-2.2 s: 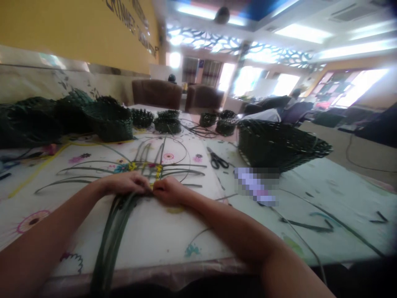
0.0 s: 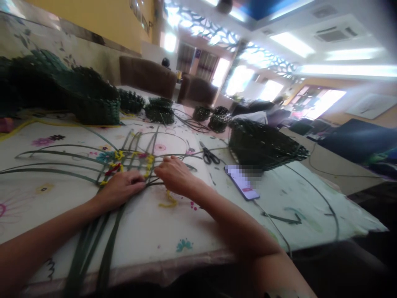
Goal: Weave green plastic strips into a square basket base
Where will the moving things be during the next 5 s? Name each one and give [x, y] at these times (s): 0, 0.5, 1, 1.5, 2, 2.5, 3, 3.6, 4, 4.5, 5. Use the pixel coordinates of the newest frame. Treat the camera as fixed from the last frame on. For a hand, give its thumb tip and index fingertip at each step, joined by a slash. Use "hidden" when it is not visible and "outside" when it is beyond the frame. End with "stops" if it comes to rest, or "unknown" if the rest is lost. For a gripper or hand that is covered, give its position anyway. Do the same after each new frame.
woven green strip basket base with yellow ties: [128, 165] [127, 165] [127, 165] [128, 165] [129, 164] [130, 165] [134, 164] [138, 162] [140, 164] stops
right hand: [163, 175]/[160, 180] [166, 190]/[163, 193] [150, 178]/[145, 181] [148, 177]/[149, 182] [150, 181]/[146, 183] [149, 185]/[144, 184] [153, 182]/[153, 185] stops

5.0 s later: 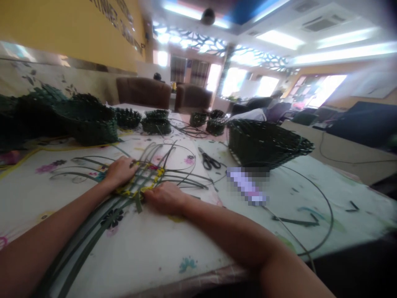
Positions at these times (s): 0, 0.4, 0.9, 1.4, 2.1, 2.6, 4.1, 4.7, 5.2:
woven green strip basket base with yellow ties: [141, 180] [143, 180] [140, 181] [142, 181] [143, 171] [142, 176] stops
left hand: [136, 166]/[134, 163] [148, 174]/[150, 165] [148, 167]/[151, 163] [187, 124]/[187, 122] [99, 190]/[110, 176] [97, 194]/[105, 188] [109, 196]/[119, 192] [100, 196]/[116, 196] [89, 191]/[99, 180]
right hand: [152, 200]/[151, 201] [151, 199]/[151, 200] [151, 198]/[149, 199] [150, 199]/[149, 200] [155, 188]/[152, 187] [153, 194]/[151, 195] stops

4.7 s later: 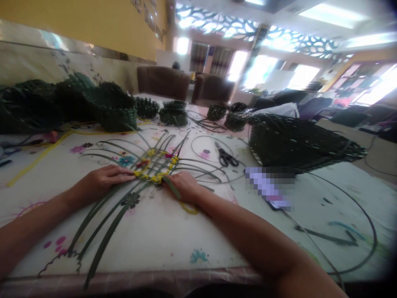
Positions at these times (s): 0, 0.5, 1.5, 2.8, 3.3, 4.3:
left hand: [120, 179]/[133, 181] [111, 173]/[119, 164] unknown
right hand: [165, 185]/[167, 185] [167, 185]/[166, 184] [163, 183]/[164, 184] [168, 181]/[169, 187] [173, 179]/[169, 181] [172, 192]/[176, 195]

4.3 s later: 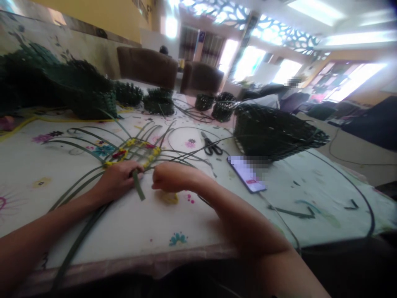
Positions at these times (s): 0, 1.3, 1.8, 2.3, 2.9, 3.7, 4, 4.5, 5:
woven green strip basket base with yellow ties: [135, 155] [134, 154] [136, 154] [135, 155] [135, 158] [132, 160] [129, 162] [128, 160] [130, 157]
left hand: [141, 175]/[141, 175] [140, 170]/[139, 173] [141, 170]/[140, 172] [142, 171]/[141, 173] [137, 172]/[132, 178] [127, 176]/[122, 181] [103, 175]/[105, 177] [127, 183]/[137, 176] [136, 180]/[136, 173]
right hand: [153, 181]/[158, 184] [159, 161]/[157, 164] unknown

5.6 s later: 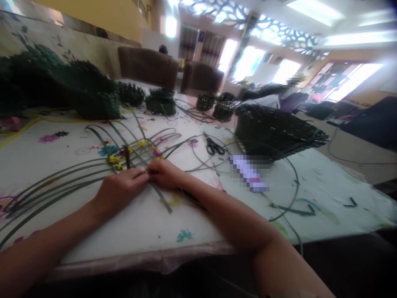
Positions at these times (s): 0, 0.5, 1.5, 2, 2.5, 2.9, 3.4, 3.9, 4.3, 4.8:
woven green strip basket base with yellow ties: [135, 157] [138, 156] [139, 157] [141, 160] [143, 159] [138, 157] stops
left hand: [142, 179]/[144, 181] [138, 176]/[137, 178] [143, 174]/[146, 178] [146, 172]/[154, 177] [150, 173]/[154, 177] [145, 173]/[142, 178] [145, 172]/[142, 177] [145, 171]/[141, 177] [145, 174]/[142, 178] [147, 172]/[143, 175]
right hand: [149, 176]/[151, 179] [152, 171]/[148, 175] [156, 170]/[154, 175] [138, 178]/[136, 181] [151, 175]/[151, 178] [155, 172]/[154, 175] [158, 169]/[154, 173] [152, 169]/[152, 173] [159, 170]/[152, 168] [153, 169]/[154, 169]

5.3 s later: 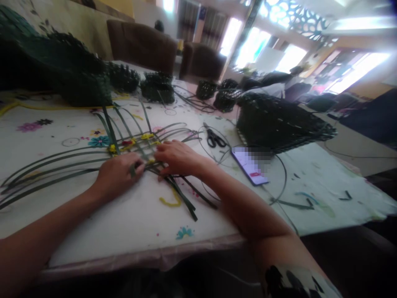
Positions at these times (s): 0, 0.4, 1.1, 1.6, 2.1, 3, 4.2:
right hand: [158, 174]/[159, 164] [152, 176]/[160, 171] [168, 171]/[168, 177] [159, 167]/[162, 172] [153, 166]/[155, 172] [143, 167]/[154, 172] [157, 163]/[154, 166]

